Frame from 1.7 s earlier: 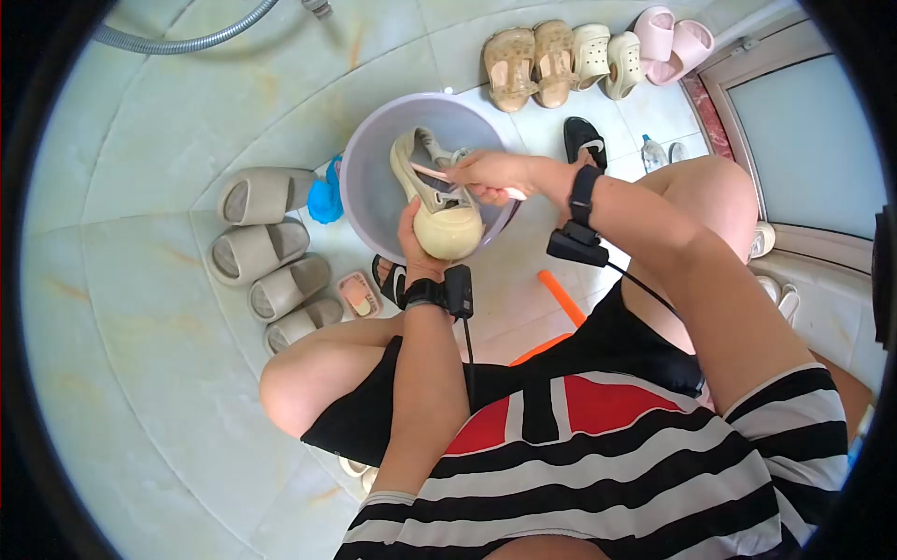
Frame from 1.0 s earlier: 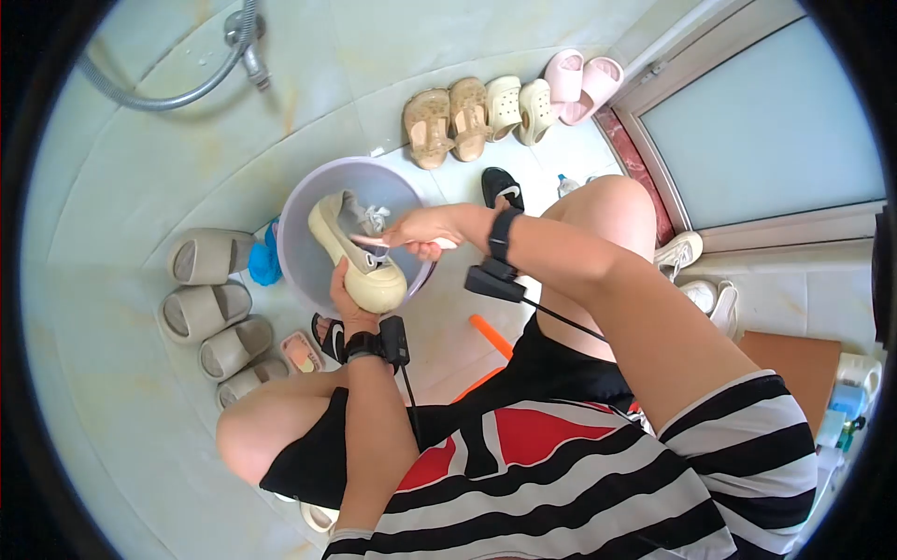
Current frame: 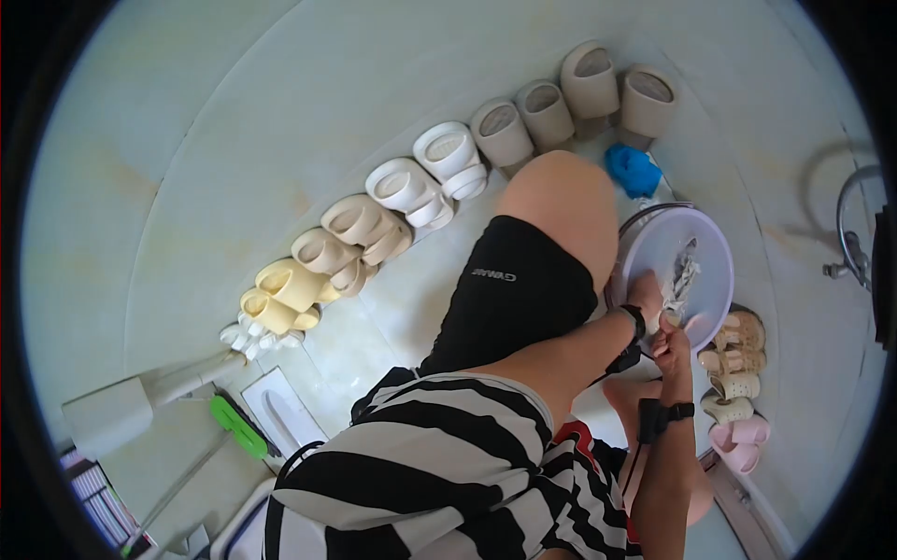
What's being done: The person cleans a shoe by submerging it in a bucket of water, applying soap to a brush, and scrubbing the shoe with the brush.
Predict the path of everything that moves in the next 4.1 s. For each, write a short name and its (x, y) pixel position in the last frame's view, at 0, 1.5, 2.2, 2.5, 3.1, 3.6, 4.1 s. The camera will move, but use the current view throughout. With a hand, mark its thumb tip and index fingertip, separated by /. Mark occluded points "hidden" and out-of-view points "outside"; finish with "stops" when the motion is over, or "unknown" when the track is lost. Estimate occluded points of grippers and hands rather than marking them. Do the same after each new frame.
cream and gray sneaker: (677, 284) (696, 338) (675, 304) (671, 303) (683, 291) (680, 304) (676, 304)
pink scrub brush: hidden (761, 338) (718, 310) (707, 299) (709, 315) (697, 337) (690, 347)
left hand: (656, 287)/(652, 280) (700, 328)/(693, 330) (680, 305)/(682, 295) (686, 300)/(675, 296) (699, 276)/(696, 283) (692, 281)/(692, 291) (685, 282)/(684, 294)
right hand: (664, 314)/(664, 326) (724, 350)/(742, 350) (693, 328)/(706, 330) (690, 316)/(701, 318) (695, 331)/(709, 319) (685, 359)/(700, 343) (674, 376)/(690, 356)

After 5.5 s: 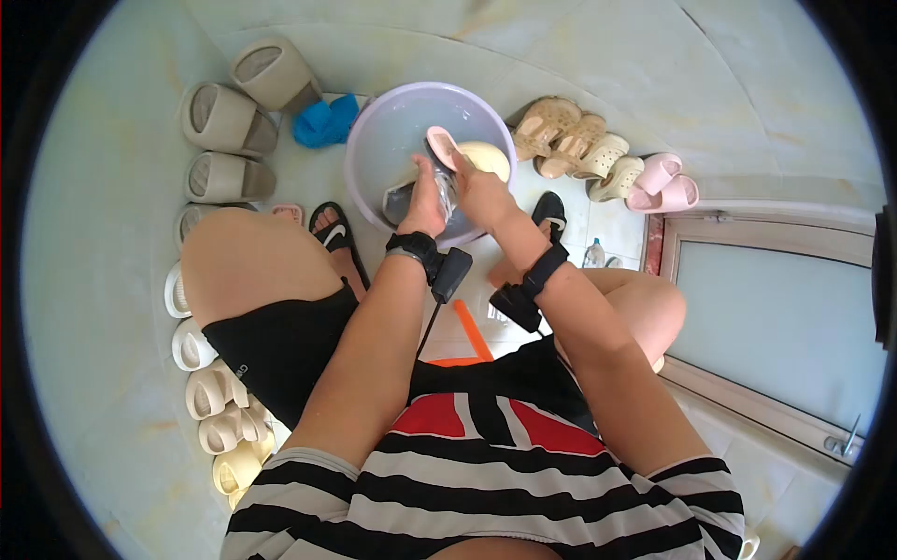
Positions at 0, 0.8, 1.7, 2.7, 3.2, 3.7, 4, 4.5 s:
cream and gray sneaker: (444, 186) (445, 176) (453, 160) (421, 153) (422, 150) (429, 155) (434, 152) (446, 155)
pink scrub brush: (453, 157) (476, 177) (542, 162) (453, 158) (495, 150) (477, 154) (486, 179) (492, 197)
left hand: (416, 154)/(449, 159) (411, 149)/(443, 152) (445, 141)/(454, 140) (384, 137)/(424, 120) (371, 142)/(402, 128) (429, 164)/(436, 162) (427, 192)/(427, 167) (441, 150)/(443, 138)
right hand: (459, 180)/(458, 153) (493, 208)/(485, 168) (539, 193)/(547, 174) (471, 204)/(472, 166) (498, 174)/(502, 164) (483, 178)/(488, 161) (493, 203)/(504, 183) (493, 230)/(498, 224)

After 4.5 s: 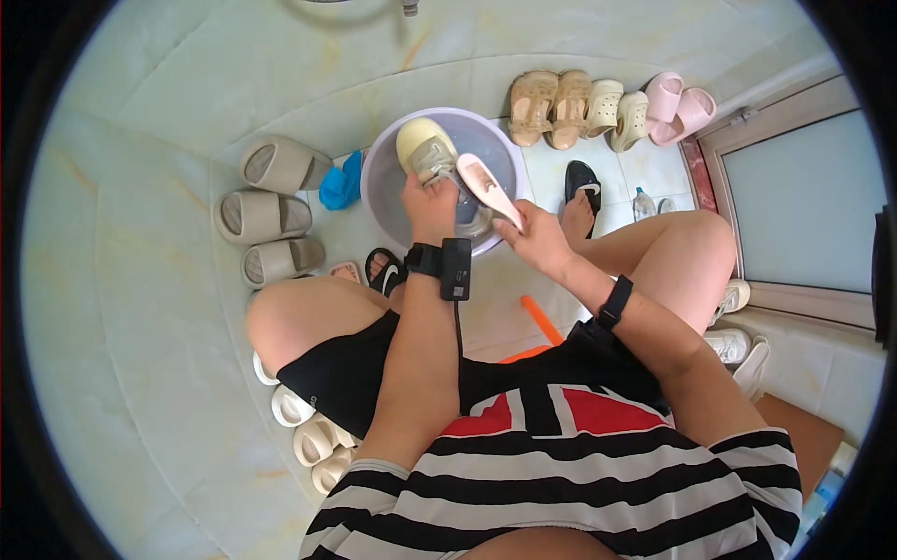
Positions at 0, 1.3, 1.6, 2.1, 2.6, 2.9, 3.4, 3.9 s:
cream and gray sneaker: (440, 174) (410, 171) (425, 176) (432, 188) (423, 199) (433, 196) (428, 194) (437, 195)
pink scrub brush: (491, 193) hidden (476, 201) (464, 182) (450, 189) (459, 195) (476, 205) (482, 193)
left hand: (432, 172)/(431, 161) (371, 186)/(402, 175) (381, 178)/(409, 168) (385, 184)/(424, 175) (388, 195)/(413, 182) (405, 184)/(427, 179) (393, 185)/(420, 177) (417, 179)/(429, 180)
right hand: (501, 223)/(509, 215) (468, 192)/(467, 197) (464, 181)/(460, 187) (456, 176)/(461, 191) (446, 197)/(453, 203) (452, 189)/(453, 190) (489, 195)/(484, 213) (492, 201)/(468, 191)

